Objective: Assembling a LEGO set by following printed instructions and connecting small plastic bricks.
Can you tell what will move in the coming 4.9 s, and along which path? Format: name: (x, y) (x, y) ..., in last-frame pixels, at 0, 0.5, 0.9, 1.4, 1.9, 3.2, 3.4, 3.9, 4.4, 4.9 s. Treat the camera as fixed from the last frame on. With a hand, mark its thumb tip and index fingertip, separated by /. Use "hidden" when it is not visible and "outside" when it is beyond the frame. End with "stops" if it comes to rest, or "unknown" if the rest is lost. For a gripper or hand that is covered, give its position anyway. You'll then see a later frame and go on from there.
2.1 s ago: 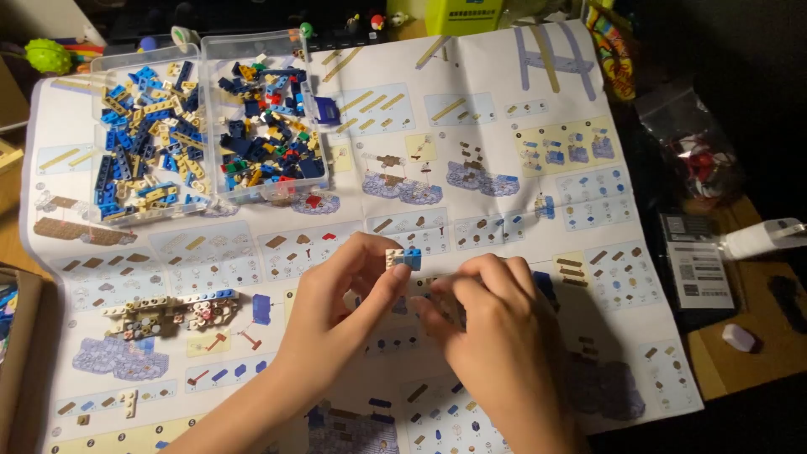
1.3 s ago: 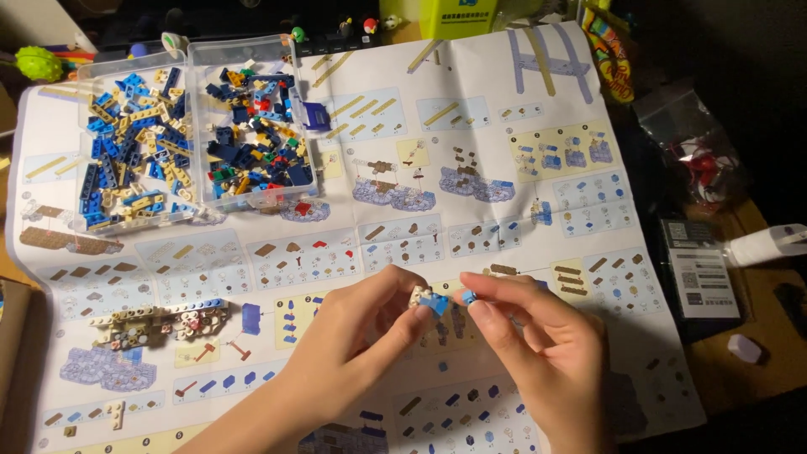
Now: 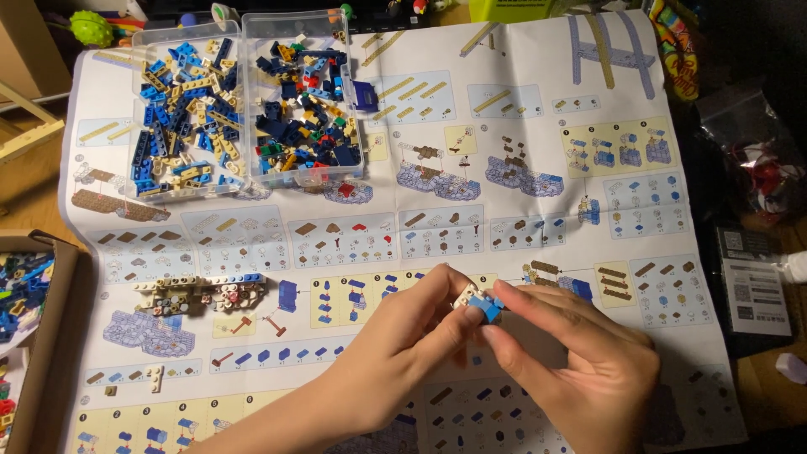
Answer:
blue and white brick assembly: (478, 303) (473, 300) (477, 299) (479, 303) (486, 300) (455, 258) (457, 263) (487, 299) (489, 297) (500, 308)
left hand: (474, 309)/(462, 323) (476, 306)/(462, 323) (479, 306)/(465, 323) (478, 315)/(466, 314) (481, 311)/(481, 303) (449, 269)/(454, 265) (454, 274)/(458, 268) (476, 307)/(481, 297) (478, 309)/(491, 279) (488, 323)/(498, 286)
right hand: (491, 322)/(505, 286) (481, 326)/(496, 293) (484, 330)/(500, 289) (503, 316)/(500, 309) (502, 318)/(505, 306) (465, 331)/(484, 330) (484, 326)/(484, 318) (505, 314)/(516, 276) (499, 319)/(520, 290) (515, 326)/(568, 351)

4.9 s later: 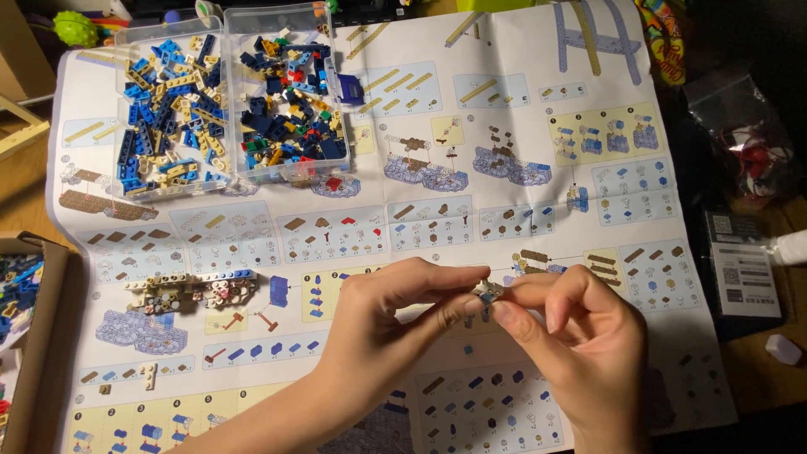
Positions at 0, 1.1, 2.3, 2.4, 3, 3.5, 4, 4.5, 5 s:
blue and white brick assembly: (487, 294) (485, 285) (484, 286) (498, 278) (562, 247) (536, 256) (515, 265) stops
left hand: (474, 309)/(483, 272) (472, 292)/(482, 291) (472, 295)/(482, 305) (457, 282)/(475, 276) (449, 300)/(458, 283) (467, 296)/(468, 280) (431, 269)/(440, 255) (453, 279)/(454, 268) (463, 272)/(467, 266)
right hand: (502, 311)/(554, 334) (494, 295)/(503, 266) (493, 300)/(503, 272) (500, 297)/(523, 261) (552, 265)/(581, 226) (532, 275)/(549, 231) (511, 288)/(529, 242) (512, 288)/(521, 246) (509, 283)/(522, 242)

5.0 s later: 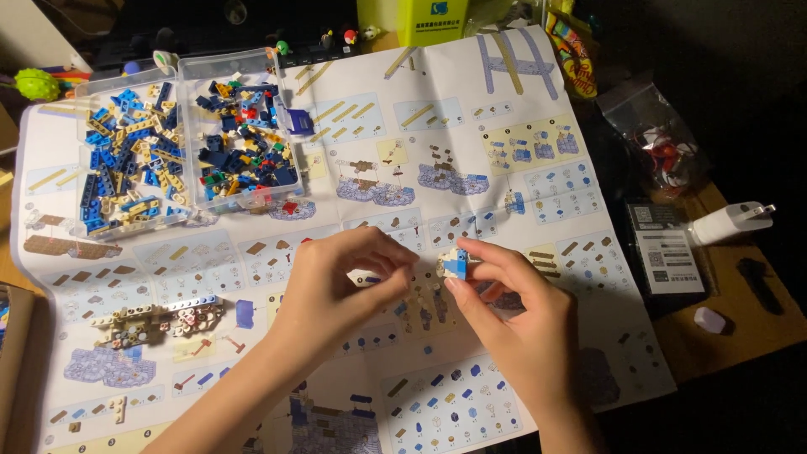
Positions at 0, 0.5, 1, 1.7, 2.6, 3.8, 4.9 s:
blue and white brick assembly: (453, 264) (445, 270) (441, 273) (438, 276) (437, 278) (442, 279) (445, 285)
left hand: (410, 276)/(414, 270) (411, 271)/(426, 252) (415, 279)/(425, 266) (418, 281)/(424, 263) (416, 275)/(432, 268) (422, 276)/(429, 268) (427, 290)/(434, 277)
right hand: (453, 282)/(460, 244) (447, 286)/(451, 246) (441, 290)/(445, 250) (439, 297)/(441, 256) (437, 300)/(439, 259) (438, 304)/(443, 257) (451, 309)/(448, 275)

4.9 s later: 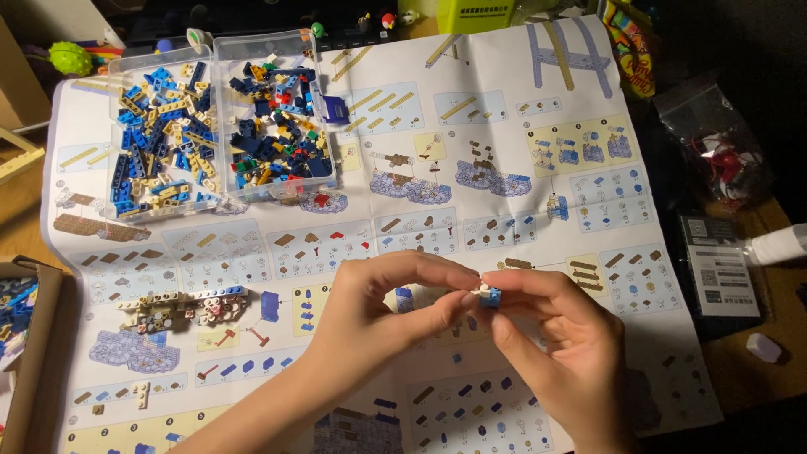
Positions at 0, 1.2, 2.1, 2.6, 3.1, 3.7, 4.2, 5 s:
blue and white brick assembly: (487, 295) (476, 293) (483, 324) (486, 326) (482, 310) (486, 316) (484, 314) (416, 240)
left hand: (469, 300)/(476, 286) (464, 288)/(474, 290) (476, 308)/(479, 315) (474, 312)/(476, 319) (467, 298)/(470, 307) (473, 306)/(479, 314) (470, 303)/(474, 316) (404, 240)/(419, 238)
right hand: (489, 320)/(488, 284) (481, 318)/(479, 280) (461, 325)/(481, 303) (462, 323)/(484, 313) (460, 314)/(490, 284) (462, 321)/(496, 297) (460, 314)/(490, 287) (480, 313)/(478, 301)

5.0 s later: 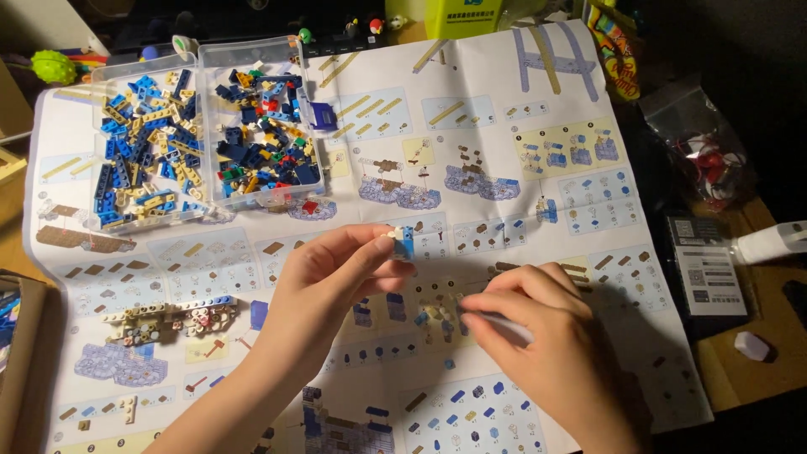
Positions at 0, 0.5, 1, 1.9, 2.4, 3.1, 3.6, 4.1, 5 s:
blue and white brick assembly: (401, 242) (420, 251) (430, 269) (449, 291) (454, 298) (451, 294) (446, 293) (442, 297) (452, 304)
tiny light blue piece: hidden hidden hidden (484, 286) (474, 288) (463, 291) (458, 286) (454, 292) (466, 302)
left hand: (389, 242)/(404, 241) (403, 262)/(419, 235) (419, 279)/(425, 264) (449, 307)/(442, 284) (455, 315)/(446, 289) (447, 304)/(440, 280) (443, 298)/(432, 281) (445, 302)/(431, 287) (451, 313)/(434, 282)
right hand: (467, 314)/(465, 302) (464, 309)/(461, 305) (492, 296)/(490, 298) (487, 295)/(492, 267) (484, 296)/(488, 272) (473, 297)/(472, 281) (456, 314)/(472, 278) (463, 309)/(466, 284) (466, 332)/(479, 290)

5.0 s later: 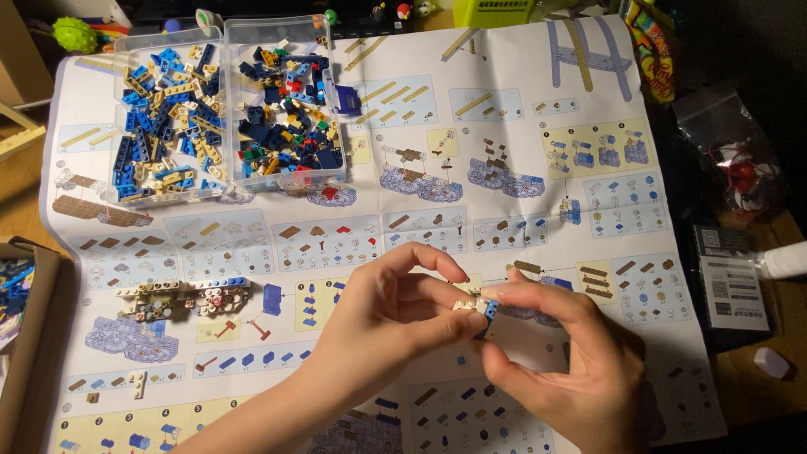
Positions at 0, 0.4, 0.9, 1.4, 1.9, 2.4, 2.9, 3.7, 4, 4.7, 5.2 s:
blue and white brick assembly: (477, 309) (477, 307) (473, 309) (487, 316) (488, 321) (496, 326) (500, 325) (482, 293) (484, 297) (487, 308) (483, 306)
left hand: (476, 318)/(459, 285) (476, 315)/(457, 282) (474, 314)/(455, 285) (480, 334)/(461, 303) (475, 337)/(462, 318) (476, 343)/(460, 346) (478, 348)/(468, 345) (479, 308)/(423, 288) (482, 311)/(428, 294) (489, 323)/(446, 306) (486, 318)/(438, 302)
right hand: (487, 337)/(506, 296) (482, 337)/(518, 326) (477, 338)/(531, 376) (509, 322)/(541, 303) (519, 328)/(548, 332) (514, 334)/(549, 334) (519, 332)/(536, 313) (475, 324)/(502, 276) (480, 314)/(506, 279) (516, 303)/(503, 293) (512, 303)/(504, 295)

